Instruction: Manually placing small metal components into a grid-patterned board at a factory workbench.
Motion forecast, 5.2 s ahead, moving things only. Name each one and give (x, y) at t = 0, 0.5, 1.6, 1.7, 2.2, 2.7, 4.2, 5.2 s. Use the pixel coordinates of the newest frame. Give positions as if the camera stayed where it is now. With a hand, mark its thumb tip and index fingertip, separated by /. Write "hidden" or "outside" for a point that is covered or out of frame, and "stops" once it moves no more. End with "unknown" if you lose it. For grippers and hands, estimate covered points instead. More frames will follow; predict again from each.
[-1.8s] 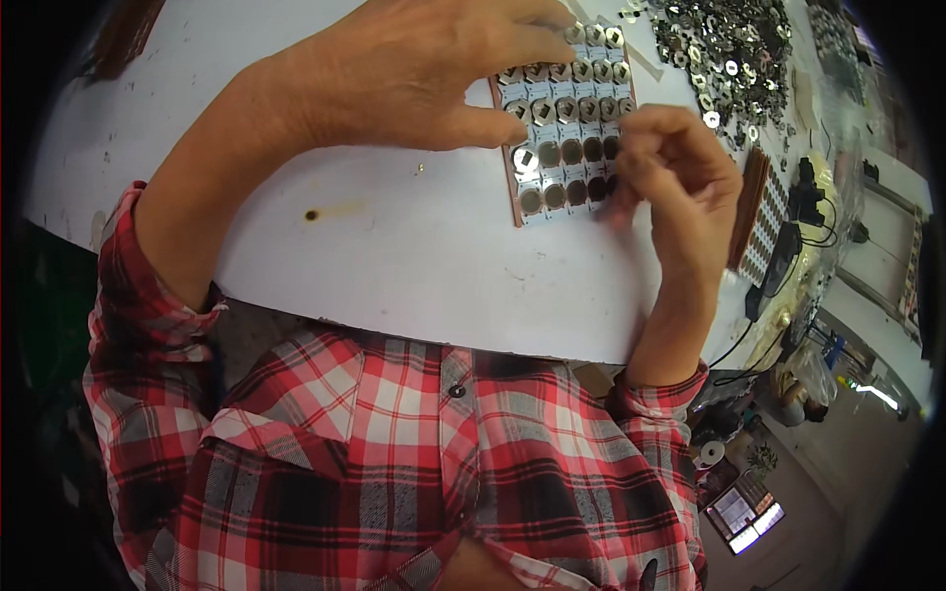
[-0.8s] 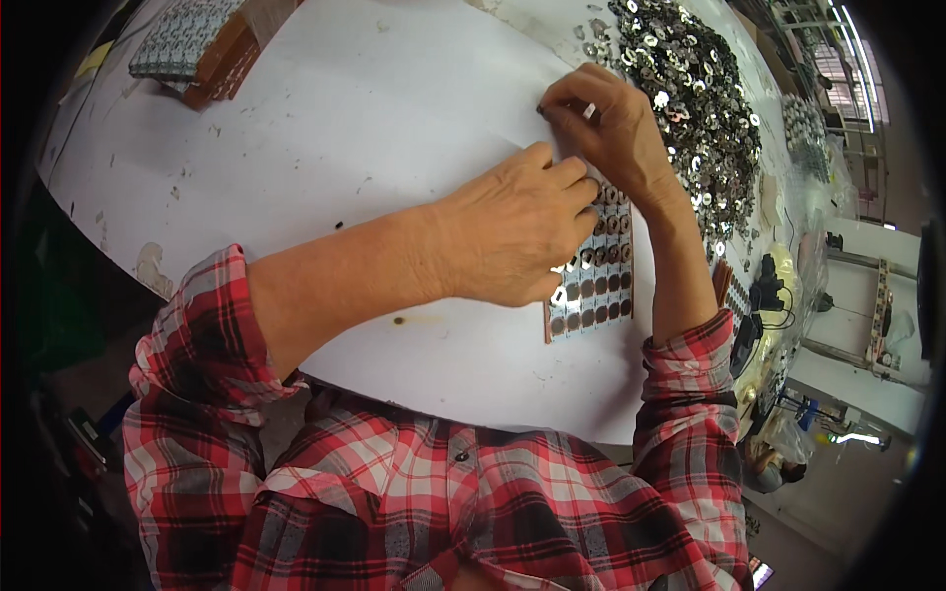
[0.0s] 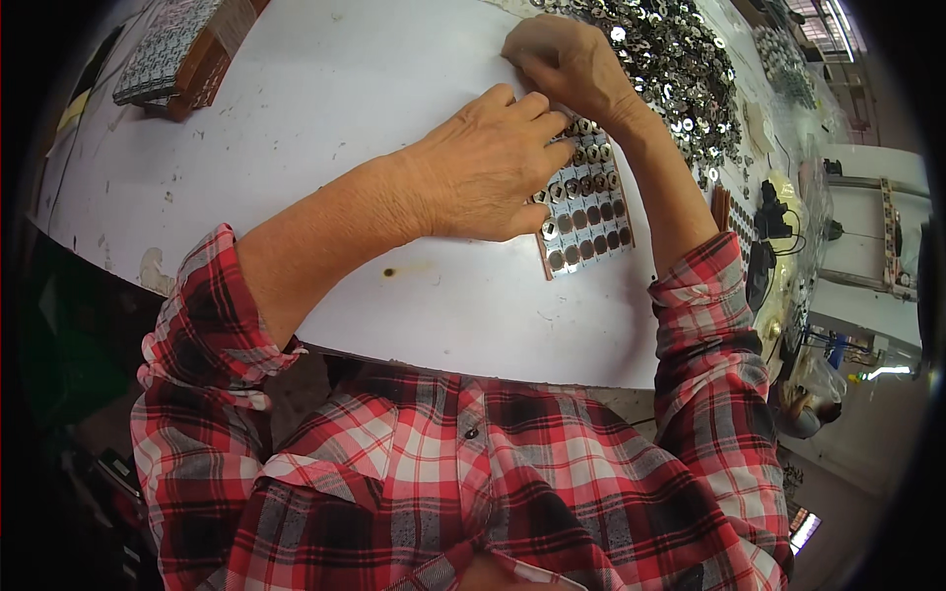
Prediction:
small round metal clip: (556, 91) (598, 118) (571, 218) (569, 223) (566, 226) stops
left hand: (526, 198)/(562, 148) (572, 117)/(564, 125) (542, 200)/(580, 166) (540, 200)/(579, 165) (542, 199)/(579, 162) (518, 193)/(554, 156) (594, 133)/(594, 128) (559, 206)/(594, 151)
right hand: (516, 50)/(513, 41) (610, 100)/(607, 91) (577, 220)/(575, 209) (578, 223)/(578, 214) (576, 227)/(576, 221) (570, 229)/(566, 218) (645, 171)/(612, 163) (585, 217)/(581, 200)

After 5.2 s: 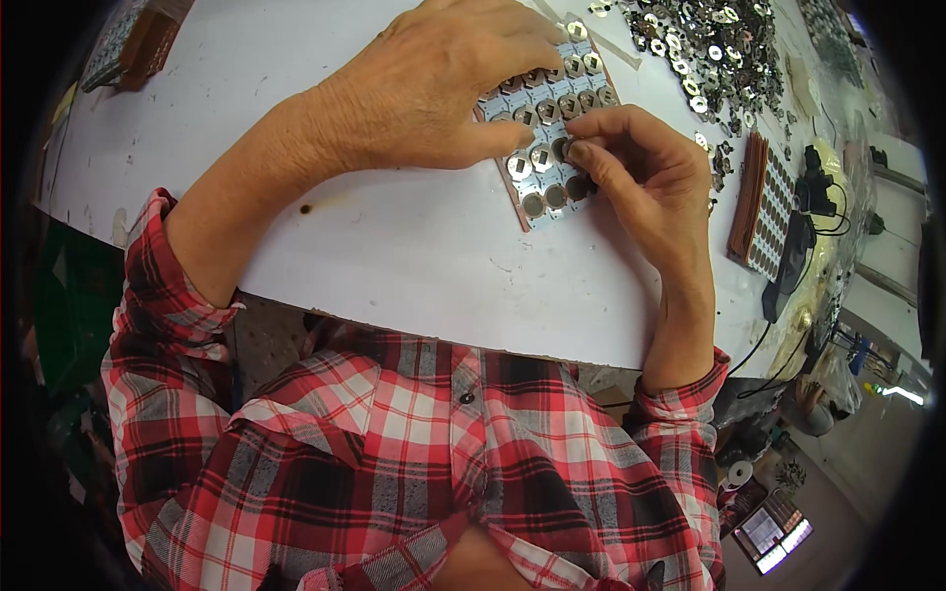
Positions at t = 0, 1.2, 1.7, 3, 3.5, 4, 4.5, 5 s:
small round metal clip: hidden hidden hidden (692, 148) (614, 140) (598, 135) (599, 130) (581, 151)
left hand: (533, 128)/(577, 58) (497, 114)/(558, 61) (504, 118)/(562, 72) (489, 108)/(552, 60) (595, 119)/(615, 131) (579, 133)/(598, 111) (562, 138)/(585, 120) (518, 153)/(579, 77)
right hand: (579, 150)/(574, 129) (570, 163)/(558, 142) (572, 166)/(572, 149) (699, 133)/(686, 132) (636, 147)/(650, 130) (621, 138)/(605, 115) (609, 148)/(612, 100) (594, 153)/(588, 132)

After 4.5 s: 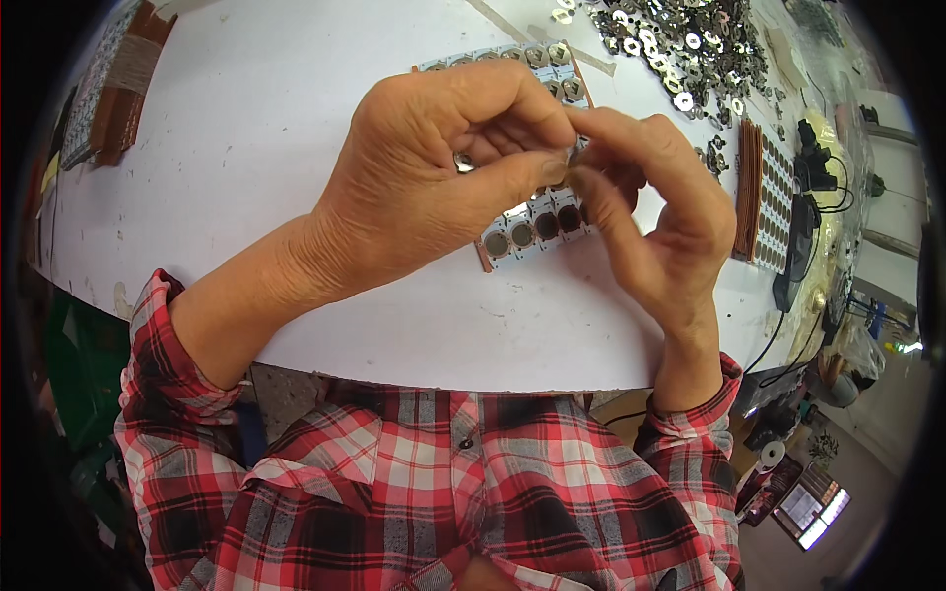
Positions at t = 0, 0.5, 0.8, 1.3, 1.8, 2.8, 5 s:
small round metal clip: (573, 152) (557, 177) (554, 181) (555, 179) (545, 188) stops
small round metal clip: hidden hidden hidden hidden (688, 123) (652, 138) (567, 180)
left hand: (533, 170)/(555, 148) (494, 186)/(544, 96) (516, 167)/(544, 94) (499, 186)/(543, 102) (473, 194)/(525, 111) unknown
right hand: (587, 171)/(582, 118) (573, 176)/(563, 154) (568, 178)/(563, 154) (566, 182)/(561, 169) (705, 116)/(696, 97) (663, 146)/(657, 127) (586, 181)/(582, 167)

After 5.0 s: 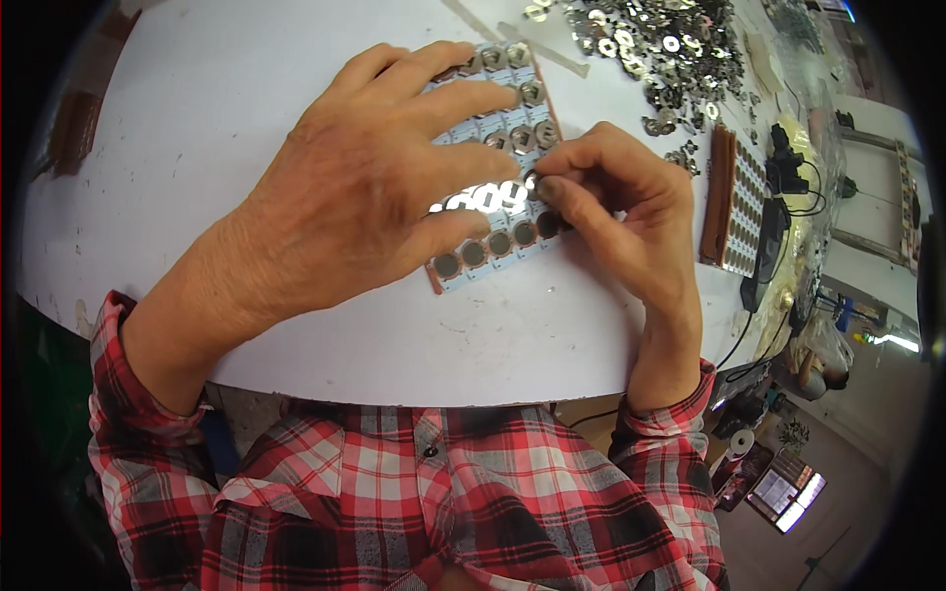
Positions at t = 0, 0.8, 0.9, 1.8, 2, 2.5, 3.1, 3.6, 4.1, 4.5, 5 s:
small round metal clip: (534, 183) (497, 141) stops
small round metal clip: hidden hidden hidden hidden hidden hidden (613, 58) (593, 117) (596, 123) hidden hidden
left hand: (450, 213)/(509, 166) (458, 212)/(494, 172) (472, 213)/(495, 173) (450, 184)/(505, 150) (452, 187)/(505, 147) (462, 198)/(501, 156) (488, 204)/(496, 163) (483, 171)/(490, 139) (492, 155)/(491, 123) (503, 135)/(490, 104) (484, 134)/(495, 90)
right hand: (553, 184)/(549, 169) (583, 76)/(570, 58) (569, 46)/(558, 23) (574, 161)/(570, 139) (570, 162)/(567, 145) (572, 151)/(564, 139) (626, 75)/(622, 68) (609, 121)/(603, 116) (624, 93)/(618, 87) (654, 72)/(648, 72) (650, 66)/(643, 64)

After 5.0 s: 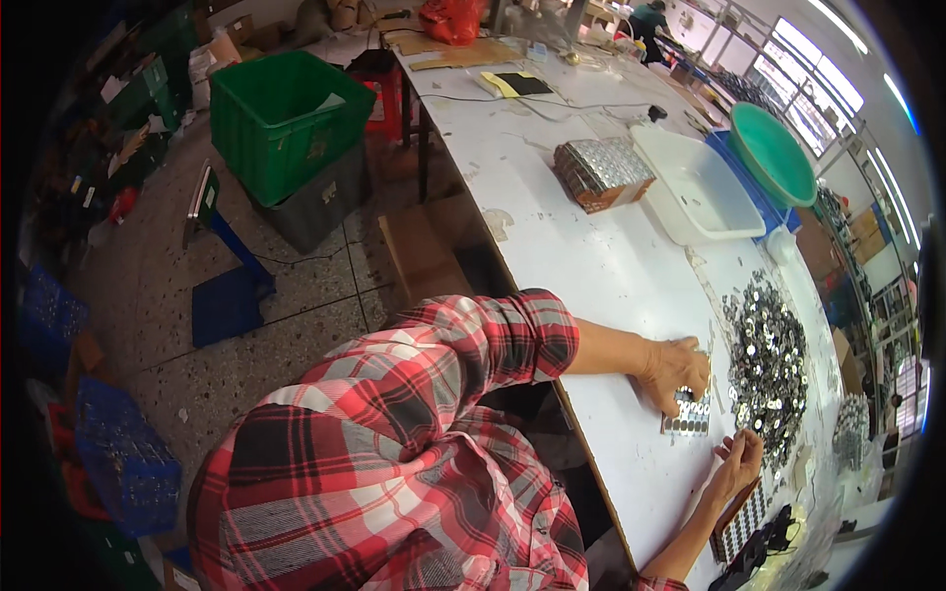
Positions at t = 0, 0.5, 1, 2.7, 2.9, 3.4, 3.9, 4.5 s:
small round metal clip: hidden hidden hidden (712, 431) (699, 421) (681, 425) (670, 424) (667, 424)
right hand: (741, 434)/(739, 432) (718, 432)/(721, 422) (677, 427)/(678, 420) (722, 437)/(712, 435) (697, 431)/(690, 423) (677, 434)/(676, 430) (666, 435)/(672, 427) (662, 437)/(666, 425)

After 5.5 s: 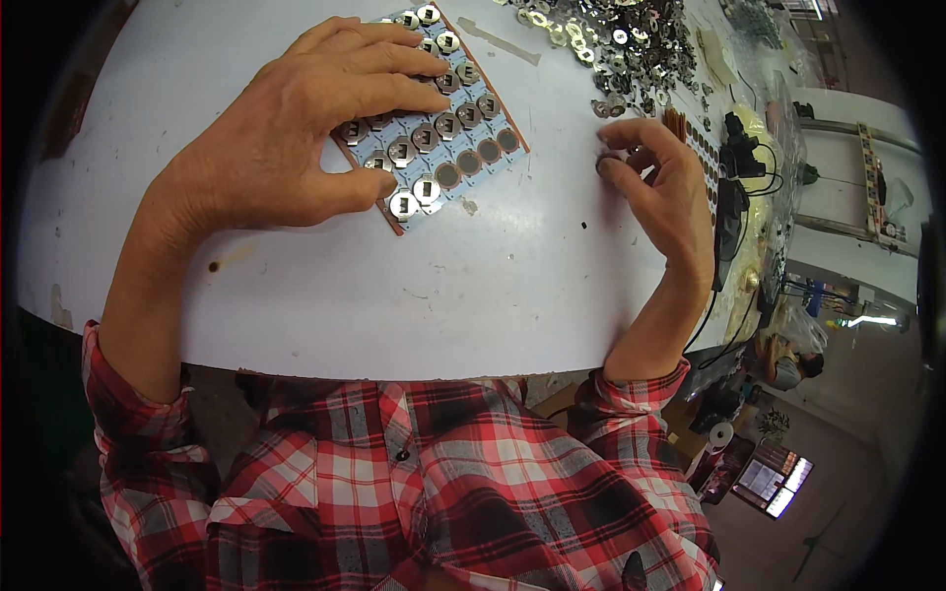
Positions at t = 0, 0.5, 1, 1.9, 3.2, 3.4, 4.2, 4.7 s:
small round metal clip: (608, 160) (588, 132) (484, 149) (454, 176) (445, 186) stops
small round metal clip: hidden hidden hidden hidden (488, 159) (476, 171) (472, 179) (468, 176)
left hand: (344, 170)/(429, 105) (342, 168)/(427, 103) (393, 176)/(458, 106) (406, 161)/(448, 95) (405, 174)/(461, 118) (405, 176)/(452, 149) (416, 179)/(454, 156) (377, 173)/(421, 165)
right hand: (612, 158)/(612, 145) (591, 135)/(586, 111) (504, 148)/(498, 123) (474, 175)/(463, 155) (509, 152)/(498, 138) (490, 165)/(484, 144) (487, 184)/(480, 169) (613, 117)/(613, 101)

